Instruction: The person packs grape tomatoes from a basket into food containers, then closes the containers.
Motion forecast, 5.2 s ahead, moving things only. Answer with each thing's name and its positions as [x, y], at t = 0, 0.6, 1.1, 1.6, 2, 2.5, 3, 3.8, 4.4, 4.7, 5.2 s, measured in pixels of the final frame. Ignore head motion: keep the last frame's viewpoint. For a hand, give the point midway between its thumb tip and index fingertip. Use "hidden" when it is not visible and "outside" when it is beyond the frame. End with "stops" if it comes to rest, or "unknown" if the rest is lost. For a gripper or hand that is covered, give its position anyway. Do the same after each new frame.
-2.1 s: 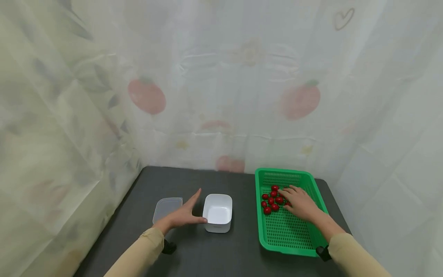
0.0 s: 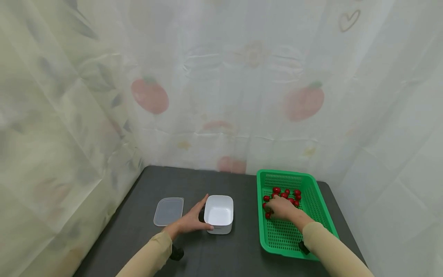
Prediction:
red grape tomato: [268, 216] [269, 218] [269, 215] [278, 192] [257, 190] [239, 193] [223, 199] [213, 210] [216, 214] [217, 220] [217, 220]
right hand: [265, 217] [265, 219] [265, 215] [268, 197] [253, 192] [233, 195] [218, 201] [209, 213] [211, 217] [209, 216] [211, 211]

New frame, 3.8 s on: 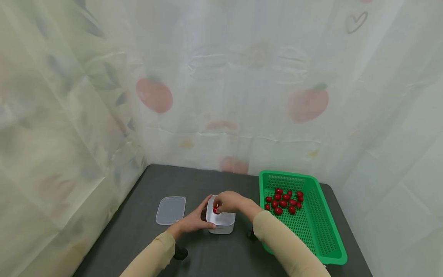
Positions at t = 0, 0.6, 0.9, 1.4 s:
red grape tomato: [215, 210] [217, 214] [218, 219] [218, 219]

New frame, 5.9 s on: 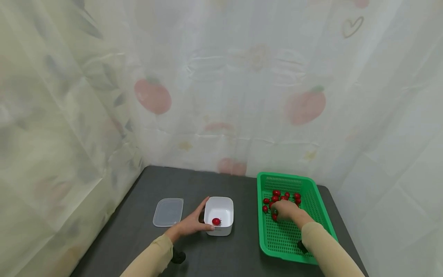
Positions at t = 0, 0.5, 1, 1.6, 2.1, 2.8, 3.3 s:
red grape tomato: [275, 218] [274, 212] [269, 195] [242, 192] [228, 194] [217, 202] [216, 209]
right hand: [271, 218] [270, 213] [265, 197] [237, 194] [223, 197] [212, 204] [211, 211]

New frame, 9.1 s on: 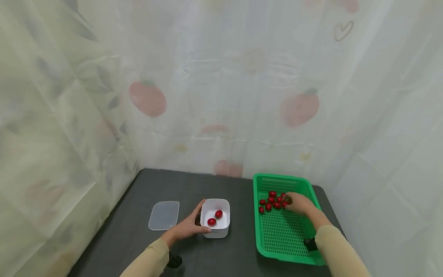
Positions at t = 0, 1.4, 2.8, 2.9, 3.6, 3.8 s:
red grape tomato: [284, 205] [235, 196] [213, 207] [212, 208] [209, 216] [209, 216]
right hand: [280, 206] [229, 197] [208, 209] [207, 210] [209, 205] [216, 198]

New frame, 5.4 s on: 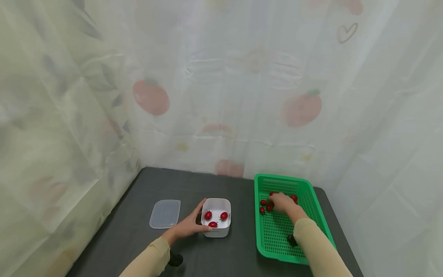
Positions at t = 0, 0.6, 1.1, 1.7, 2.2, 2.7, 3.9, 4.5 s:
red grape tomato: [269, 208] [269, 209] [270, 215] [270, 216] [271, 216] [273, 210] [243, 199] [225, 203]
right hand: [267, 206] [269, 208] [267, 214] [267, 217] [267, 217] [268, 211] [237, 202] [218, 205]

